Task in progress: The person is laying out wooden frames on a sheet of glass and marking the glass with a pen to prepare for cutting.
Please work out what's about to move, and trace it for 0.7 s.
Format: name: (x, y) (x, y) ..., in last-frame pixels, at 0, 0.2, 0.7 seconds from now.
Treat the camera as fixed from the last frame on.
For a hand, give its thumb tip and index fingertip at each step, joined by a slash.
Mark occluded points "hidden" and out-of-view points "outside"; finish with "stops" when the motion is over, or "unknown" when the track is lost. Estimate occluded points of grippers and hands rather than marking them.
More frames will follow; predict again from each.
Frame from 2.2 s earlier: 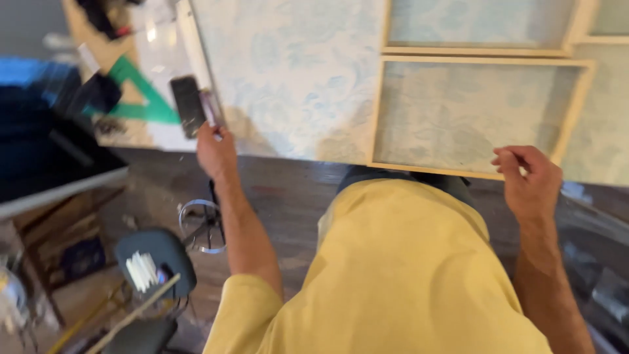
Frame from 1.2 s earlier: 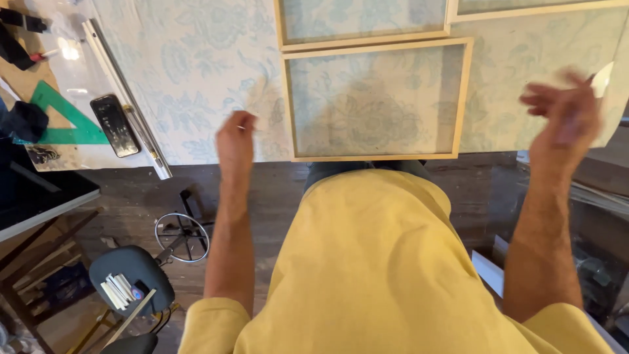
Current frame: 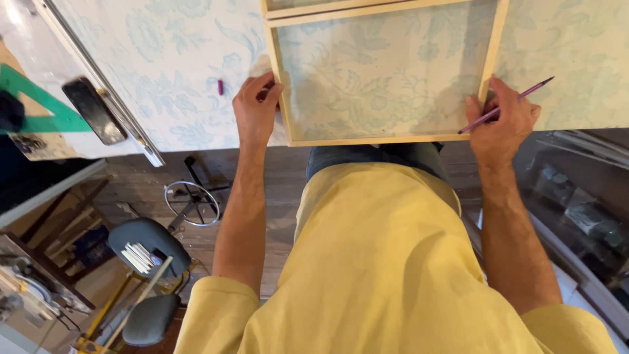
light wooden frame: (383, 75) (381, 74) (363, 69)
left hand: (278, 85)/(277, 74) (269, 50)/(269, 50) (259, 12)/(255, 19)

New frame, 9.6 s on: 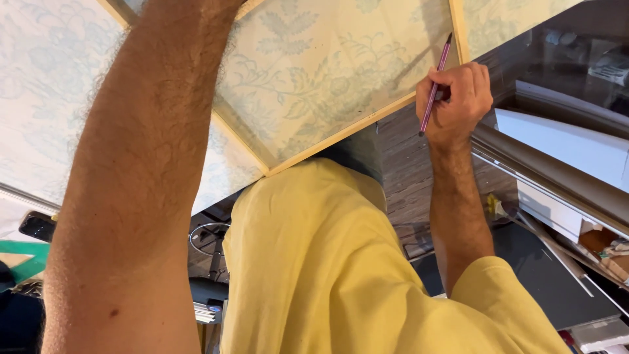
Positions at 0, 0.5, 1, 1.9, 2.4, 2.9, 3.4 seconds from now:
purple pen: (435, 85) (436, 92) (402, 124) (303, 112) (328, 114) (337, 121) (341, 87)
small purple pen cap: hidden hidden hidden (228, 172) (246, 172) (267, 165) hidden
right hand: (439, 73)/(436, 82) (438, 87)/(438, 88) (385, 130)/(387, 122) (247, 179)/(246, 163) (279, 173)/(278, 159) (286, 180)/(281, 168) (340, 138)/(339, 118)

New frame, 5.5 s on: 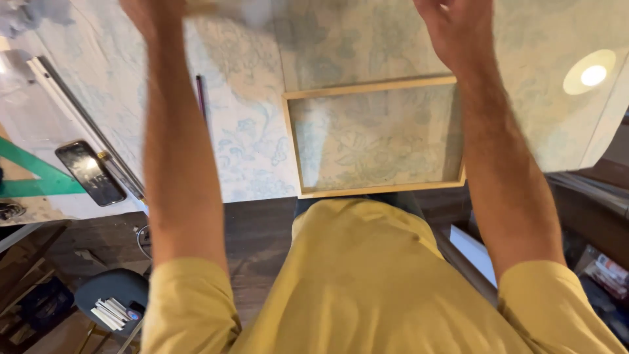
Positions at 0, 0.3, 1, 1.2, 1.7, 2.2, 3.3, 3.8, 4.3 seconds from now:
light wooden frame: (378, 139) (378, 139) (295, 35) outside outside outside outside hidden hidden

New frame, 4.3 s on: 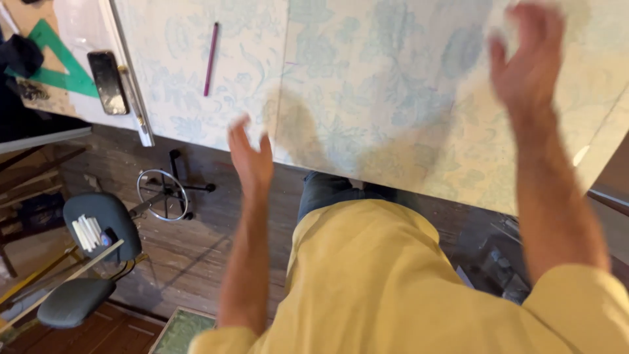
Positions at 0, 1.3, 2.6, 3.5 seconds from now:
light wooden frame: hidden hidden (8, 76) outside
light wooden frame: hidden hidden (7, 62) outside
left hand: (264, 131)/(247, 114) outside (76, 79)/(64, 74) (96, 76)/(82, 68)
right hand: (490, 49)/(504, 28) (413, 175)/(416, 169) (324, 147)/(327, 139) (385, 154)/(388, 146)

